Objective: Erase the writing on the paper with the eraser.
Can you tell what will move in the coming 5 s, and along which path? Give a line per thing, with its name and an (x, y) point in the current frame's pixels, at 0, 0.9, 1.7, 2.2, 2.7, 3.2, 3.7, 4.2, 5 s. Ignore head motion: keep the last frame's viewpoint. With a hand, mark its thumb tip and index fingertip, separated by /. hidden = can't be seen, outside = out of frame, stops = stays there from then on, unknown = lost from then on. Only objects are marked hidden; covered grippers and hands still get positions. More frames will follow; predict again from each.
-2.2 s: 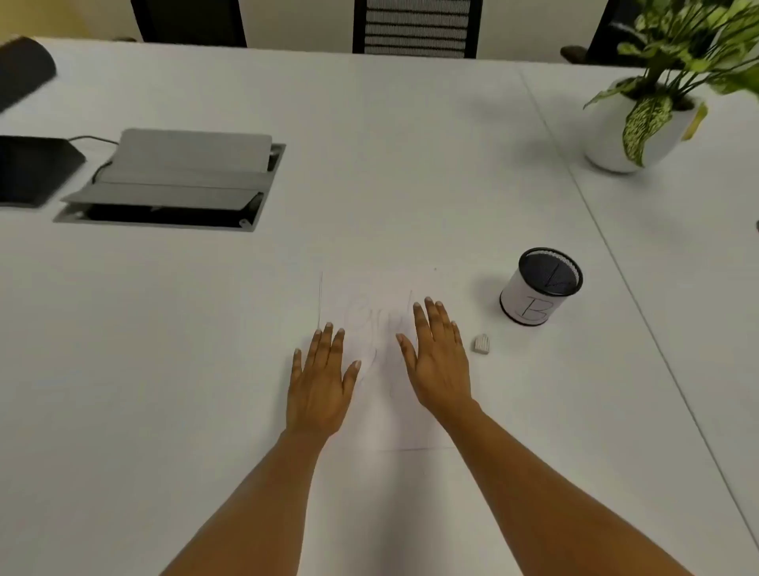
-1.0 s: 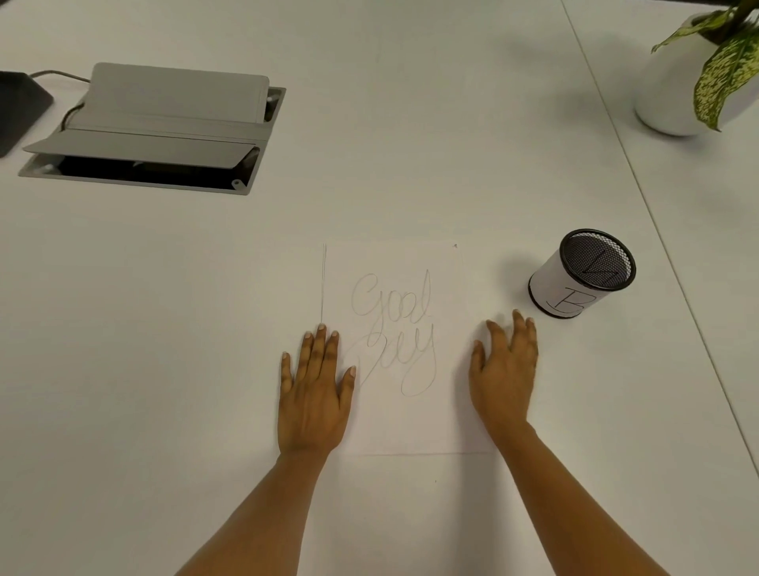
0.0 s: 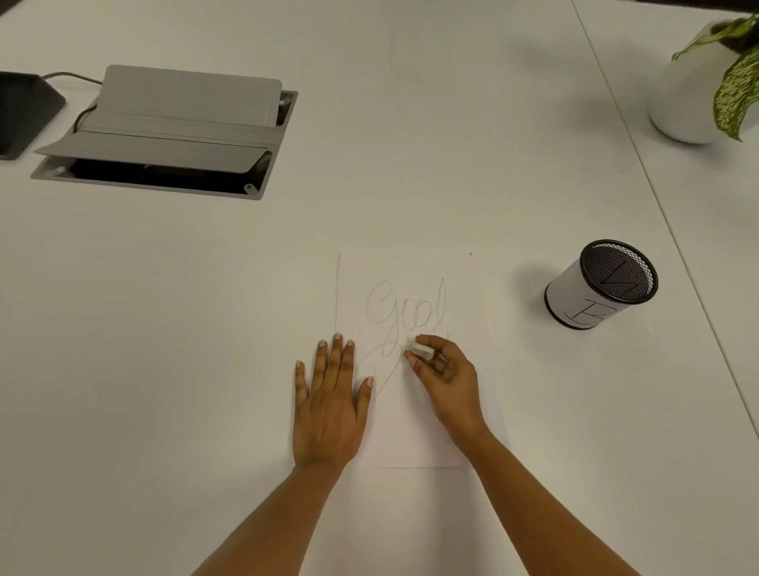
small white eraser: (422, 350) (376, 333) (371, 307) (372, 313) (366, 309) (376, 309) (393, 316) (391, 311) (399, 285)
left hand: (364, 373)/(342, 345) (356, 338)/(344, 318) (361, 344)/(346, 320) (360, 347)/(345, 322) (360, 346)/(346, 322) (360, 340)/(347, 321) (362, 344)/(347, 318) (362, 346)/(347, 317) (359, 338)/(348, 319)
right hand: (409, 357)/(416, 341) (377, 328)/(372, 321) (370, 301)/(370, 308) (368, 310)/(370, 312) (363, 302)/(369, 312) (369, 305)/(372, 319) (387, 309)/(393, 317) (385, 304)/(391, 315) (389, 280)/(396, 290)

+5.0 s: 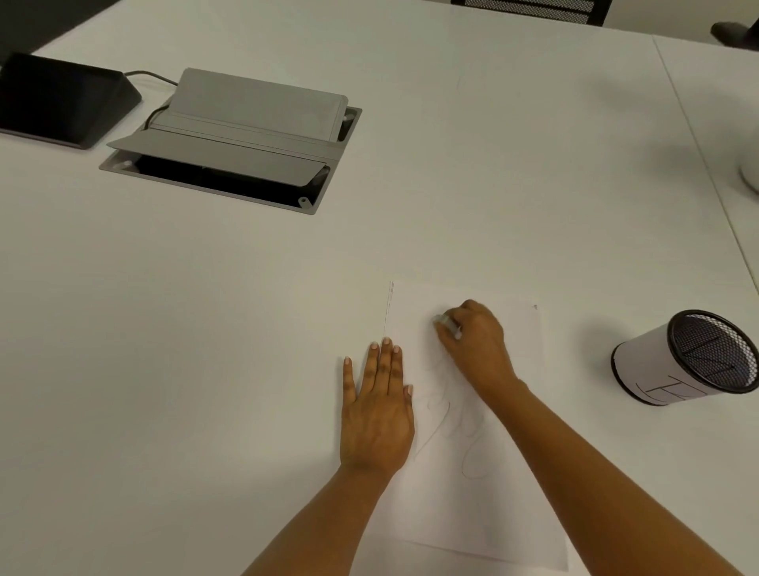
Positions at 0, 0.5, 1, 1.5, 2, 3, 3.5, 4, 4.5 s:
small white eraser: (449, 324) (457, 331) (448, 349) (453, 349) (456, 350) (419, 377) (422, 381) (442, 377) (439, 380)
right hand: (440, 318)/(445, 329) (446, 325)/(452, 338) (440, 346)/(445, 351) (447, 346)/(455, 357) (449, 351)/(457, 362) (413, 383)/(416, 386) (420, 386)/(422, 387) (439, 377)/(444, 384) (434, 388)/(439, 394)

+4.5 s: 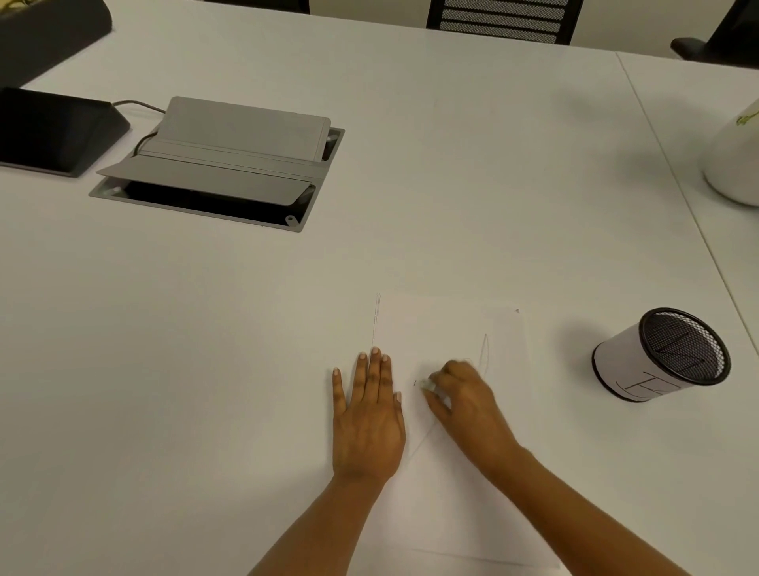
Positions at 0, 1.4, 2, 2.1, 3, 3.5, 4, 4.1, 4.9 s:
small white eraser: (427, 387) (431, 407) (427, 395) (443, 369) (462, 340) (442, 367) (446, 385) (444, 395) (456, 376)
right hand: (422, 395)/(428, 401) (429, 399)/(435, 408) (423, 388)/(430, 398) (437, 367)/(445, 380) (456, 334)/(459, 337) (435, 365)/(441, 382) (439, 388)/(447, 401) (433, 401)/(443, 411) (451, 378)/(461, 391)

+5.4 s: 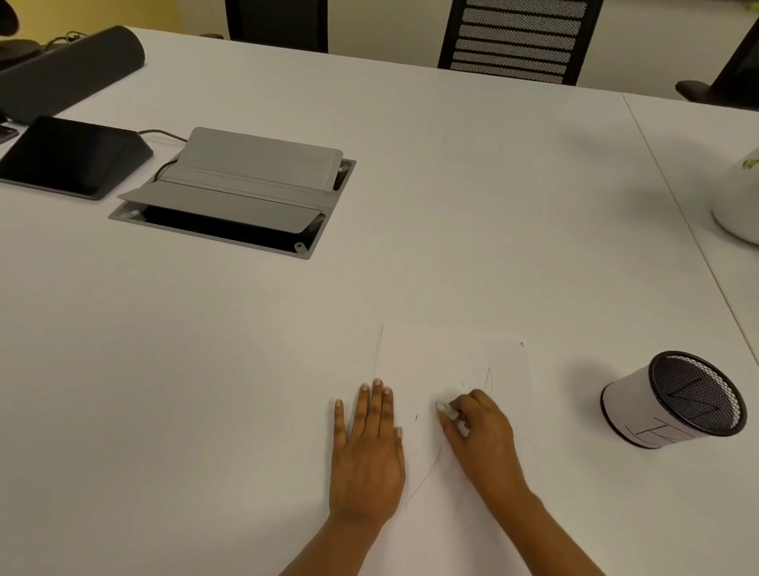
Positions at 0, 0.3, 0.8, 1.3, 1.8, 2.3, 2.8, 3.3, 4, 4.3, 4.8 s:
small white eraser: (447, 410) (462, 383) (481, 375) (451, 425) (443, 434) (443, 439) (443, 441) (450, 434) (462, 437) (477, 416) (465, 401)
white sheet of paper: (449, 454) (449, 454) (449, 454) (449, 454) (438, 467) (437, 466) (437, 464) stops
left hand: (391, 424)/(379, 397) (393, 428)/(380, 396) (392, 422)/(379, 396) (392, 420)/(380, 397) (410, 413)/(404, 392) (420, 421)/(414, 390) (420, 425)/(413, 391) (420, 425)/(412, 392) (419, 423)/(413, 391) stops
right hand: (442, 407)/(454, 425) (460, 383)/(466, 397) (475, 372)/(480, 385) (445, 422)/(456, 438) (433, 433)/(442, 441) (438, 443)/(439, 442) (440, 438)/(445, 449) (448, 431)/(452, 443) (458, 435)/(464, 447) (474, 418)/(478, 432) (460, 404)/(461, 416)

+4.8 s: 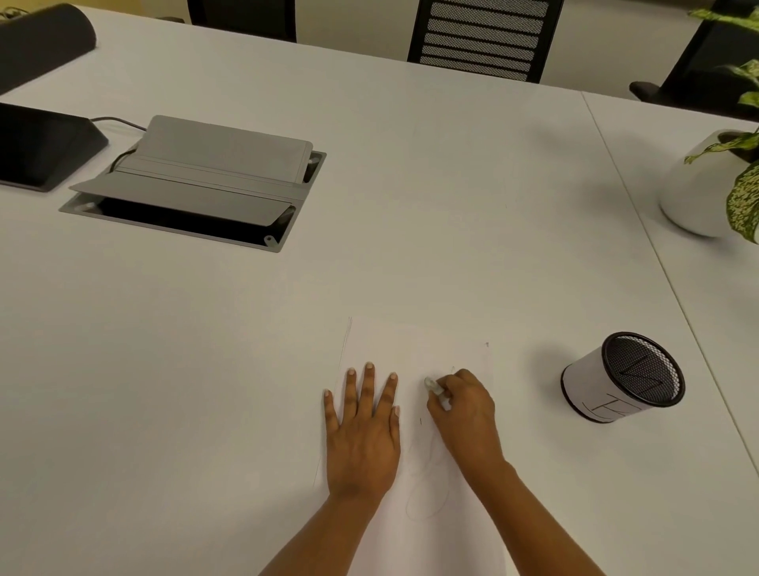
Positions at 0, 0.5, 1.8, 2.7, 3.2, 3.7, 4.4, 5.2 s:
small white eraser: (435, 387) (433, 405) (430, 436) (458, 350) (443, 379) (434, 402) (441, 420) (468, 389)
white sheet of paper: (413, 445) (411, 445) (411, 445) (414, 442) (413, 443) (413, 441) (413, 441) (440, 424)
left hand: (392, 410)/(383, 375) (393, 409)/(384, 376) (393, 409)/(385, 378) (391, 402)/(385, 378) (392, 401)/(384, 378) (393, 405)/(384, 378) (393, 400)/(384, 378) (407, 495)/(374, 368)
right hand: (431, 390)/(432, 401) (429, 408)/(434, 418) (427, 436)/(435, 446) (460, 347)/(472, 373) (441, 377)/(452, 390) (432, 404)/(443, 421) (439, 419)/(444, 430) (465, 386)/(468, 397)

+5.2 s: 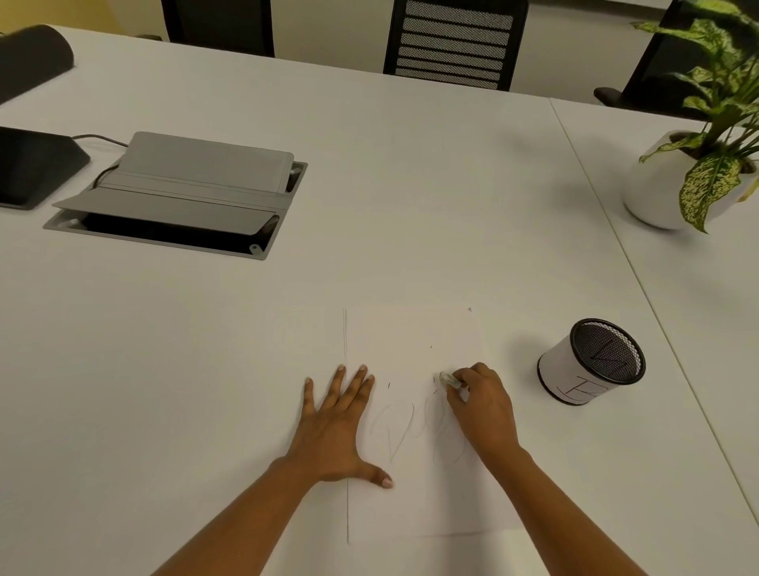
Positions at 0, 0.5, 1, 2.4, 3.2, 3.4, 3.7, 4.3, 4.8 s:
small white eraser: (451, 380) (378, 432) (368, 439) (392, 458) (388, 417) (385, 412) (383, 412) (410, 425) (403, 439)
right hand: (447, 378)/(451, 388) (372, 433)/(372, 431) (362, 431)/(364, 431) (383, 447)/(393, 451) (384, 406)/(393, 416) (381, 409)/(384, 418) (380, 407)/(385, 419) (402, 417)/(410, 426) (397, 428)/(406, 438)

